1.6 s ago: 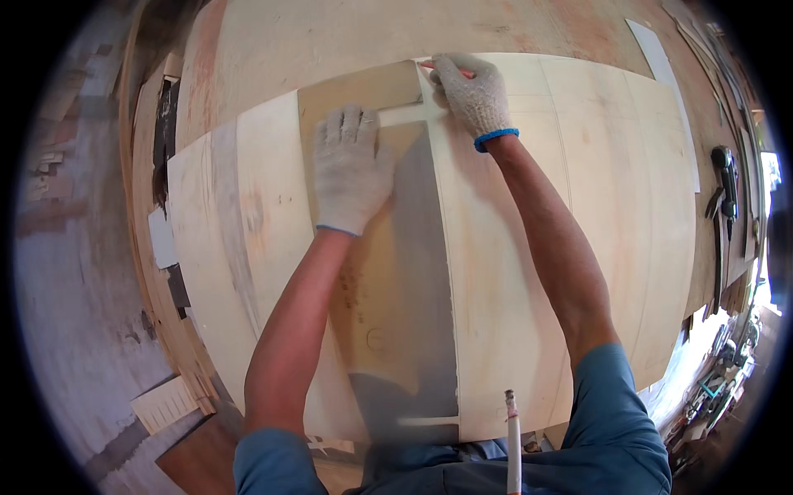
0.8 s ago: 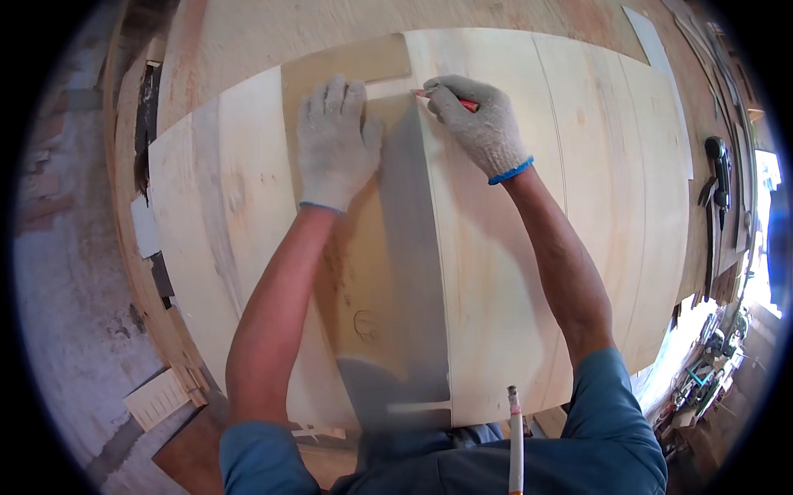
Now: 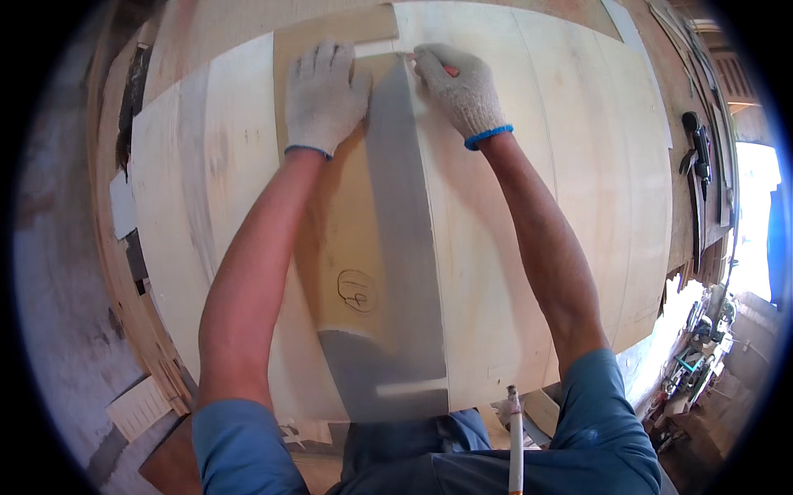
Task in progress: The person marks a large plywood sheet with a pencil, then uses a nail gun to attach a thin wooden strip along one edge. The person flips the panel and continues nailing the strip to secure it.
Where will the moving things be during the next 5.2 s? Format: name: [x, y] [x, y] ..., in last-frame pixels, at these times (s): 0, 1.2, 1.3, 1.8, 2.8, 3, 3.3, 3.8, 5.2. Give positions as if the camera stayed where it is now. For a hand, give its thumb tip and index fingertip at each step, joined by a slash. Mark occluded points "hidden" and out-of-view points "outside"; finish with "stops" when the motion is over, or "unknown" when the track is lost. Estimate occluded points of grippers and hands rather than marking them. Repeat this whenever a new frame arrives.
red pencil: [436, 66] [482, 402] [482, 402] [466, 440] [463, 395] [412, 391] [406, 393] [493, 382] hidden
tan and gray slotted template board: [367, 198] [375, 272] [375, 271] [373, 273] [376, 270] [376, 272] [372, 273] [372, 271] [397, 264]
left hand: [363, 71]/[346, 45] [419, 308]/[411, 278] [419, 308]/[410, 277] [421, 303]/[411, 276] [412, 299]/[412, 273] stops
right hand: [422, 61]/[419, 57] [474, 401]/[470, 391] [474, 402]/[471, 391] [464, 428]/[460, 421] [457, 389]/[449, 382] [405, 388]/[398, 381] [390, 391]/[389, 385] [479, 374]/[471, 374] [403, 372]/[400, 362]

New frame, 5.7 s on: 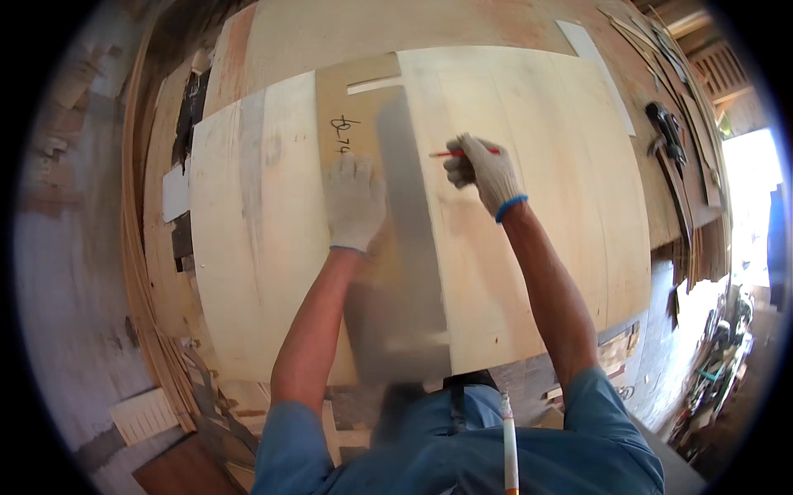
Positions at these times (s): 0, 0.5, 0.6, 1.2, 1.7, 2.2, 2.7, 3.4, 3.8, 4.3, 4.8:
red pencil: [463, 152] [374, 84] [369, 84] [399, 80] [385, 75] [426, 65] [363, 84] [337, 101] [298, 111] [292, 55] hidden
tan and gray slotted template board: [384, 210] [381, 195] [382, 192] [378, 193] [380, 192] [380, 193] [379, 194] [379, 195] [378, 190] stops
right hand: [463, 137]/[451, 149] [369, 73]/[367, 86] [367, 74]/[368, 87] [390, 66]/[396, 79] [378, 68]/[377, 80] [414, 56]/[413, 68] [357, 75]/[359, 89] [320, 100]/[332, 118] [295, 132]/[317, 135] [295, 73]/[307, 74] [306, 64]/[320, 70]

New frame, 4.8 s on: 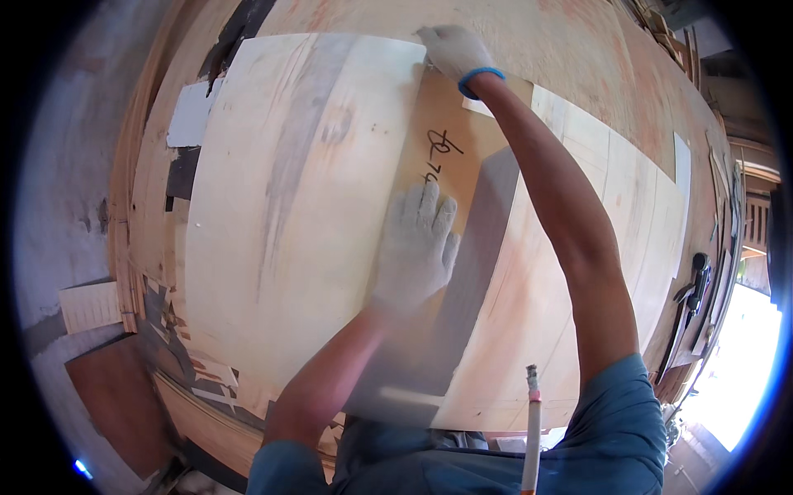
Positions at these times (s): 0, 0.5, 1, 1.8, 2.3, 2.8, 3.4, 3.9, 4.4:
tan and gray slotted template board: [444, 245] [431, 256] [422, 249] [441, 254] [435, 283] [428, 311] [426, 291] [423, 261] [429, 325]
left hand: [452, 234]/[445, 204] [458, 243]/[453, 212] [463, 244]/[459, 220] [462, 256]/[476, 238] [328, 219]/[367, 214] [419, 231]/[439, 211] [403, 216]/[438, 187] [380, 197]/[399, 178] [421, 260]/[424, 234]
right hand: [419, 33]/[429, 47] [423, 36]/[420, 48] [441, 38]/[441, 55] [373, 188]/[391, 193] [372, 217]/[383, 220] [356, 273]/[365, 274] [336, 446]/[337, 448] [320, 435]/[317, 432] [373, 448]/[363, 442]

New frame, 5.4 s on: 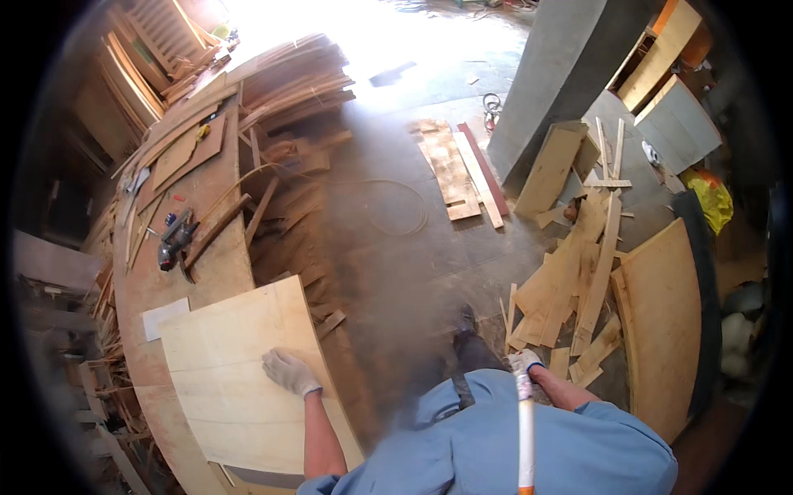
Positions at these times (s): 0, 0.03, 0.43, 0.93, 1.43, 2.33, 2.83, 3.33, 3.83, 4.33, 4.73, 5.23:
left hand: [284, 355]/[274, 352] [283, 355]/[272, 352] [274, 357]/[270, 357] [298, 345]/[290, 354] [299, 345]/[290, 354] [301, 344]/[291, 353] [299, 347]/[288, 356] [300, 347]/[287, 354] [303, 348]/[289, 356] [304, 349]/[288, 355] [305, 350]/[288, 355] [308, 350]/[296, 356]
right hand: [506, 357]/[509, 361] [506, 355]/[509, 359] [509, 317]/[508, 325] [510, 311]/[509, 319] [511, 302]/[510, 307] [509, 297]/[509, 307] [509, 298]/[509, 307] [507, 302]/[507, 310] [509, 302]/[509, 309] [507, 307]/[509, 311] [509, 301]/[508, 307] [506, 301]/[508, 307]

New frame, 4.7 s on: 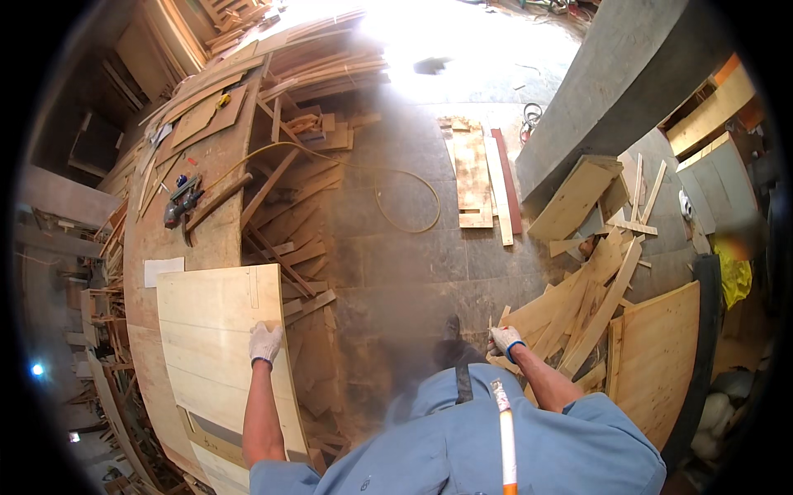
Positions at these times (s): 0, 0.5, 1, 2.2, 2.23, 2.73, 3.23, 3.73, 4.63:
red pencil: hidden hidden hidden [277, 346] [267, 345] [257, 304] [260, 370] [286, 414] hidden
tan and gray slotted template board: [229, 441] [229, 441] [229, 441] [218, 478] [218, 477] [216, 468] [217, 465] [213, 471] [213, 459]
left hand: [279, 328]/[263, 328] [280, 329]/[270, 331] [286, 320]/[273, 320] [274, 458]/[265, 458] stops
right hand: [491, 331]/[488, 337] [490, 328]/[490, 334] [489, 319]/[492, 326] [272, 348]/[266, 342] [263, 346]/[256, 339] [255, 307]/[256, 301] [256, 366]/[249, 365] [284, 410]/[274, 407] [292, 418]/[276, 408]

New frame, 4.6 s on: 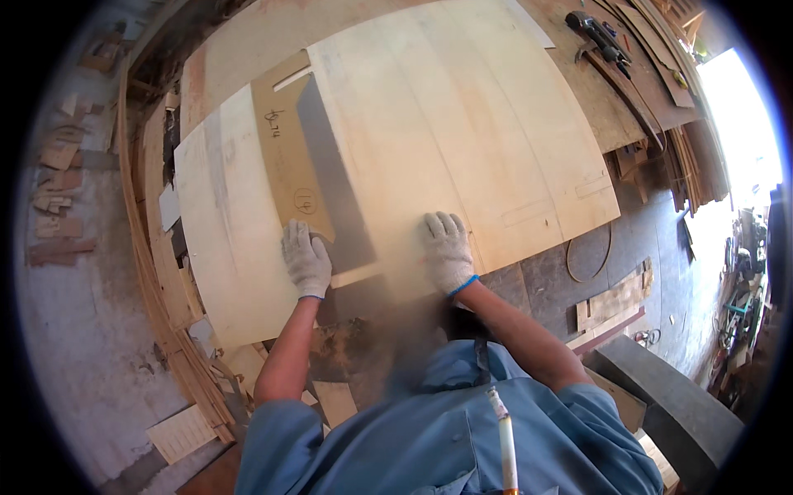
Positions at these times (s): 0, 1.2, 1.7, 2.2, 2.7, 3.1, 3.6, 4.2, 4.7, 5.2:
red pencil: hidden [433, 256] [436, 249] [481, 358] [500, 411] [546, 397] [594, 376] [639, 350] [675, 334] [696, 331]
tan and gray slotted template board: [307, 179] [299, 186] [290, 188] [324, 193] [328, 189] hidden hidden hidden hidden hidden
left hand: [316, 240]/[304, 223] [319, 241]/[308, 228] [325, 240]/[320, 230] [312, 225]/[299, 211] [346, 193]/[339, 179] [632, 284]/[632, 274] [576, 225]/[575, 221] [648, 239]/[641, 235] [682, 229]/[676, 227] [704, 236]/[701, 236]
right hand: [420, 253]/[422, 226] [437, 252]/[427, 223] [437, 246]/[439, 218] [441, 341]/[449, 334] [497, 410]/[494, 409] [497, 379]/[490, 380] [550, 358]/[540, 361] [639, 343]/[636, 342] [676, 328]/[672, 326] [696, 325]/[696, 323]

